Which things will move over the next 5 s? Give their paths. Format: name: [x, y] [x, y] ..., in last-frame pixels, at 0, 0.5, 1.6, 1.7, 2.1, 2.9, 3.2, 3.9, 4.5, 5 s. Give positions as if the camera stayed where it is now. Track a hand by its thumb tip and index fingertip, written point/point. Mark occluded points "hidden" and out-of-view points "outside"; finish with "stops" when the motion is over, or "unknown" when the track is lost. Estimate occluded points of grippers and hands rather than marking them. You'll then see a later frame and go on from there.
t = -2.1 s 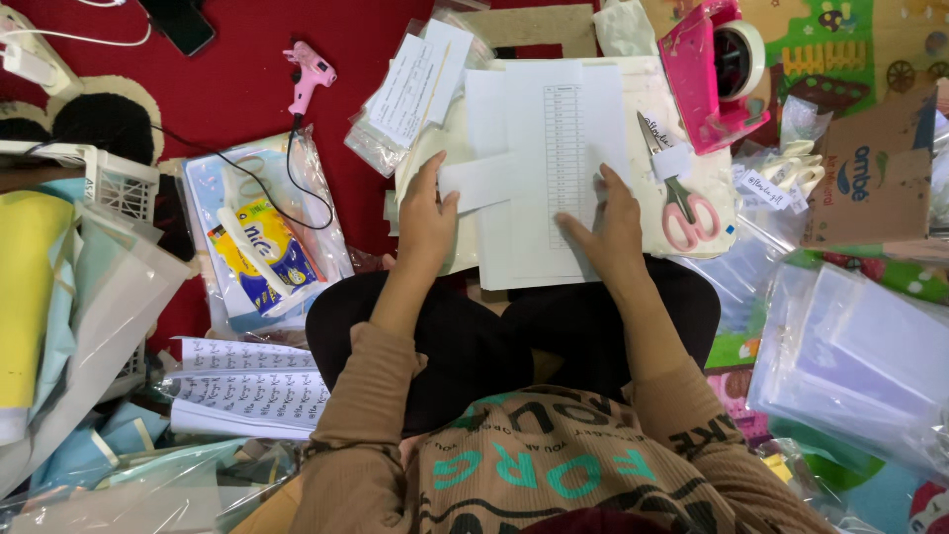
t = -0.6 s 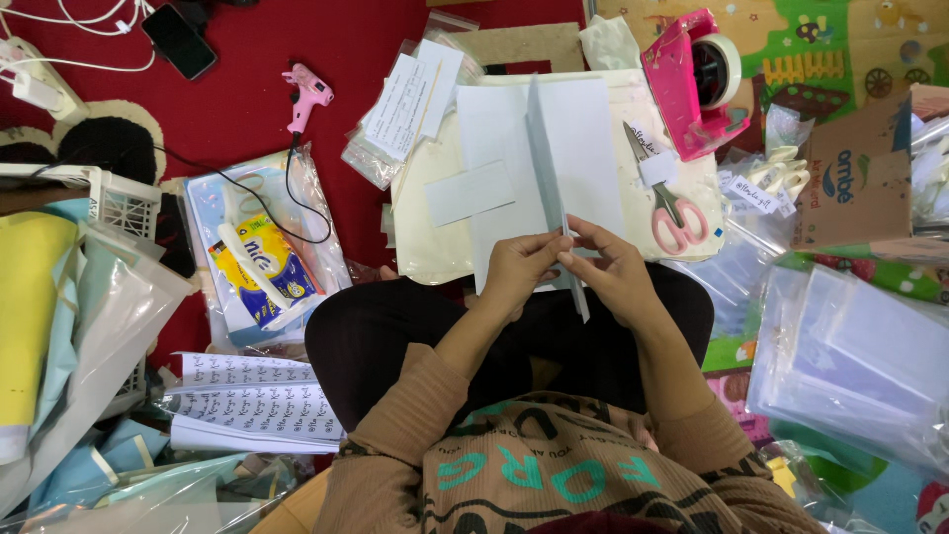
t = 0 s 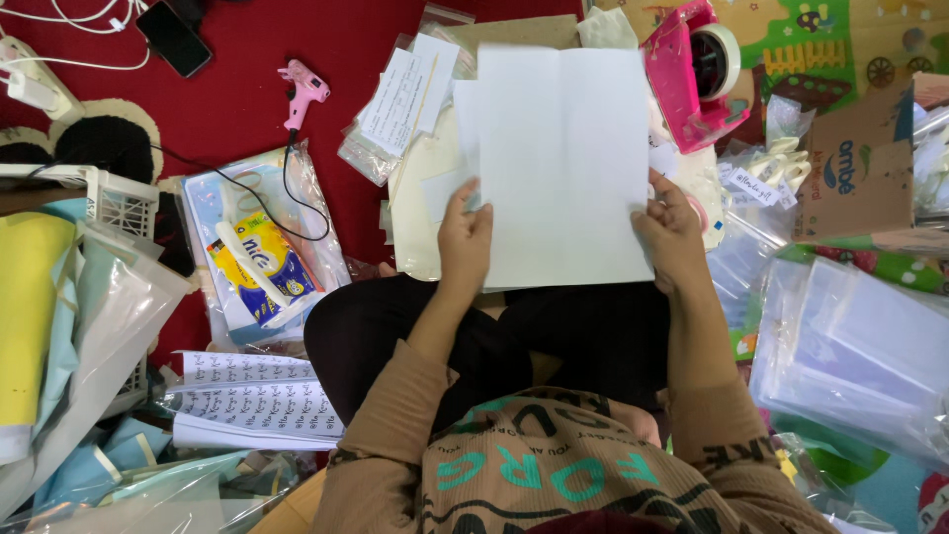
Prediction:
white sheet with printed table: [564, 166] [550, 176] [544, 177] [546, 175] [545, 187] [543, 186] [540, 184] [537, 186] [537, 183] [538, 177]
small white paper card: [443, 193] [443, 193] [413, 172] [432, 197] [487, 238] [488, 239] [482, 234] [479, 236] [487, 234] [495, 235]
left hand: [491, 210]/[478, 183] [588, 257]/[570, 200] [425, 211]/[412, 201] [457, 237]/[426, 206] [492, 267]/[477, 209] [514, 284]/[505, 254] [484, 278]/[472, 262] [483, 290]/[474, 271] [490, 290]/[476, 284] [489, 251]/[467, 228]
right hand: [634, 218]/[645, 178] [592, 211]/[601, 173] [588, 204]/[594, 177] [597, 212]/[604, 188] [589, 237]/[610, 205] [534, 245]/[541, 210] [504, 246]/[508, 192] [498, 256]/[499, 202] stops

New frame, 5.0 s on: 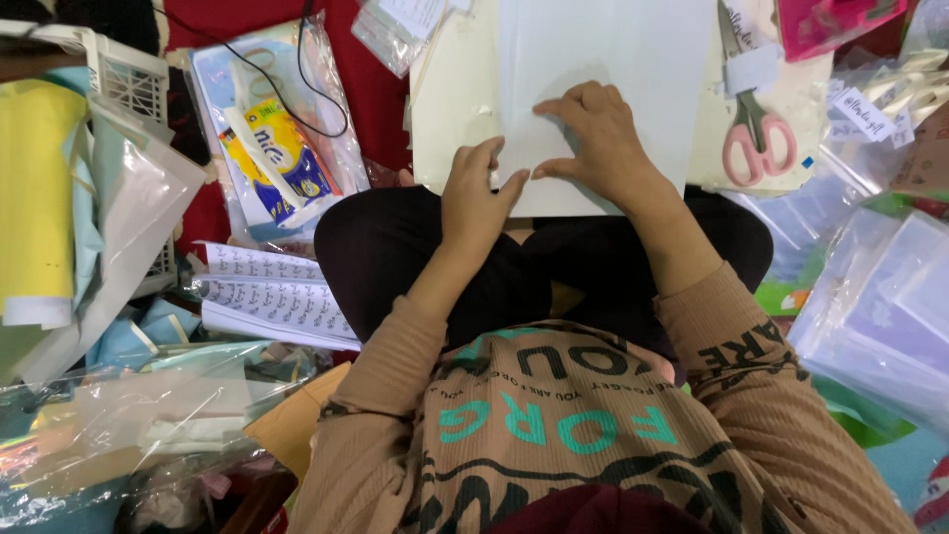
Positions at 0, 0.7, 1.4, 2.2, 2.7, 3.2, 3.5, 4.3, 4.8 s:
left hand: [524, 173]/[501, 140] [535, 146]/[539, 153] [579, 231]/[558, 150] [564, 212]/[556, 152] [546, 218]/[542, 163] [539, 214]/[541, 163] [526, 180]/[539, 148] [595, 220]/[559, 167] [610, 217]/[557, 167]
right hand: [534, 177]/[537, 112] [655, 174]/[704, 127] [663, 175]/[665, 151] [648, 94]/[640, 74] [570, 151]/[571, 123] [541, 133]/[534, 108] [539, 136]/[535, 111] [535, 137]/[542, 112] [536, 138]/[543, 114]

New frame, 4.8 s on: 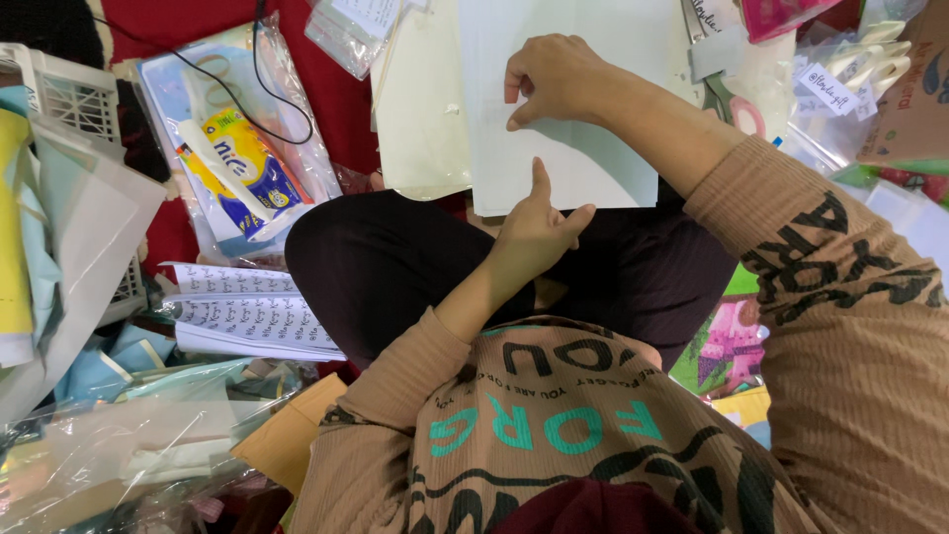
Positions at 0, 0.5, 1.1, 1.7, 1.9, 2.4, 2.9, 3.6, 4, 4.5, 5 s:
small white paper card: [506, 160] [542, 89] [570, 155] [569, 159] [567, 158] [567, 157] [638, 96] [632, 152] [626, 150] [571, 127] [426, 79]
left hand: [590, 208]/[533, 158] [587, 208]/[532, 159] [573, 210]/[532, 158] [634, 228]/[594, 168] [639, 224]/[591, 164] [643, 223]/[589, 164] [643, 222]/[589, 166] [641, 226]/[592, 161] [631, 226]/[587, 164] [563, 152]/[541, 99] [438, 104]/[384, 42]
right hand: [509, 130]/[515, 104] [571, 52]/[580, 47] [562, 130]/[563, 108] [561, 130]/[568, 108] [561, 131]/[566, 108] [563, 130]/[570, 112] [660, 54]/[674, 53] [618, 120]/[629, 108] [616, 120]/[622, 102] [578, 86]/[577, 60] [605, 145]/[672, 79]

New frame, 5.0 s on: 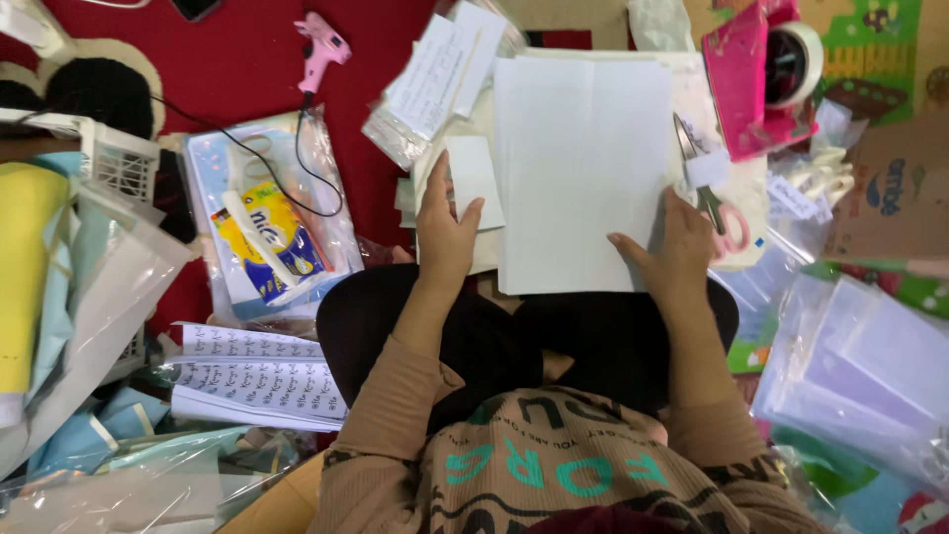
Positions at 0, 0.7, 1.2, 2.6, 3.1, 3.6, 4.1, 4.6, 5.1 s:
white sheet with printed table: [583, 175] [612, 186] [591, 205] [594, 209] [603, 229] [616, 232] [628, 234] [671, 253] [694, 249]
left hand: [481, 202]/[442, 152] [521, 226]/[509, 181] [599, 251]/[602, 213] [607, 182]/[612, 132] [598, 211]/[648, 196] [604, 232]/[615, 232] [589, 258]/[607, 230] [617, 275]/[657, 208] [682, 306]/[684, 260]
right hand: [617, 241]/[672, 192] [666, 225]/[683, 192] [607, 279]/[629, 209] [556, 340]/[566, 277] [649, 316]/[623, 312] [692, 278]/[692, 277] [706, 268]/[713, 271] [761, 260]/[788, 261] [779, 265]/[912, 201]

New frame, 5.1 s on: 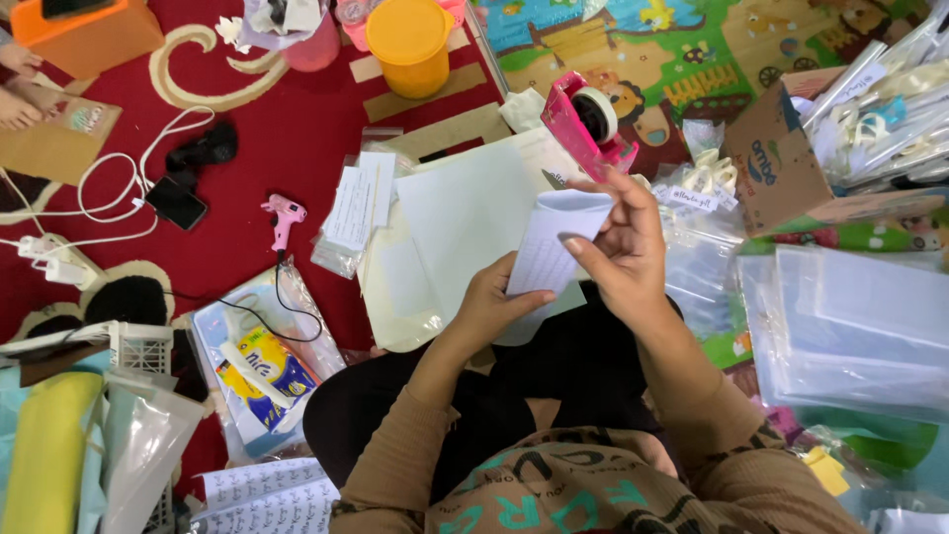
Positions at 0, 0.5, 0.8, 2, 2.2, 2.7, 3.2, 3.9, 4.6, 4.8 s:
white sheet with printed table: [549, 255] [559, 285] [565, 290] [497, 236] [507, 235] [517, 229] [515, 229] [516, 226] [501, 215] [498, 233]
left hand: [554, 299]/[543, 265] [565, 309]/[556, 280] [568, 306]/[561, 295] [492, 229]/[500, 227] [494, 212]/[506, 213] [523, 231]/[517, 206] [517, 245]/[512, 212] [524, 260]/[498, 201] [494, 228]/[504, 216] [483, 224]/[493, 220]
right hand: [571, 240]/[616, 170] [581, 237]/[610, 189] [584, 236]/[616, 189] [536, 315]/[530, 280] [527, 298]/[518, 282] [529, 289]/[517, 271] [524, 309]/[526, 258] [524, 323]/[529, 252] [523, 345]/[527, 292] [522, 354]/[525, 307]

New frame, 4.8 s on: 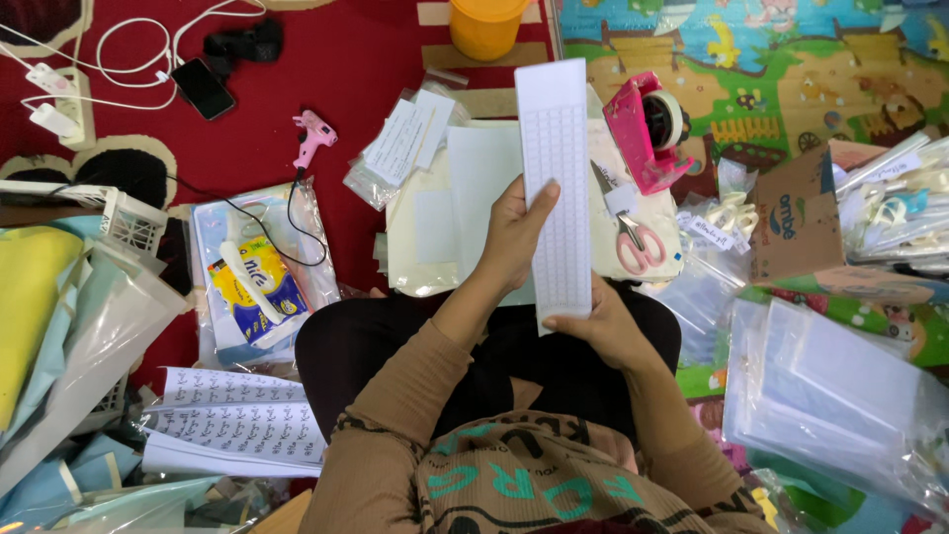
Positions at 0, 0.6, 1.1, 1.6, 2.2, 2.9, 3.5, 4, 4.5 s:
white sheet with printed table: [559, 196] [563, 221] [523, 249] [448, 295] [433, 293] [458, 264] [533, 273] [548, 278] [555, 270]
left hand: [551, 181]/[560, 181] [549, 208]/[555, 216] [515, 244]/[516, 237] [441, 278]/[438, 273] [428, 275]/[398, 243] [448, 272]/[441, 242] [516, 266]/[525, 258] [530, 271]/[539, 268] [541, 259]/[551, 257]
right hand: [544, 320]/[558, 277] [554, 330]/[564, 303] [512, 347]/[524, 322] [434, 376]/[442, 359] [416, 373]/[421, 357] [474, 299]/[474, 282] [549, 209]/[551, 209] [565, 212]/[587, 149] [557, 183]/[559, 176]

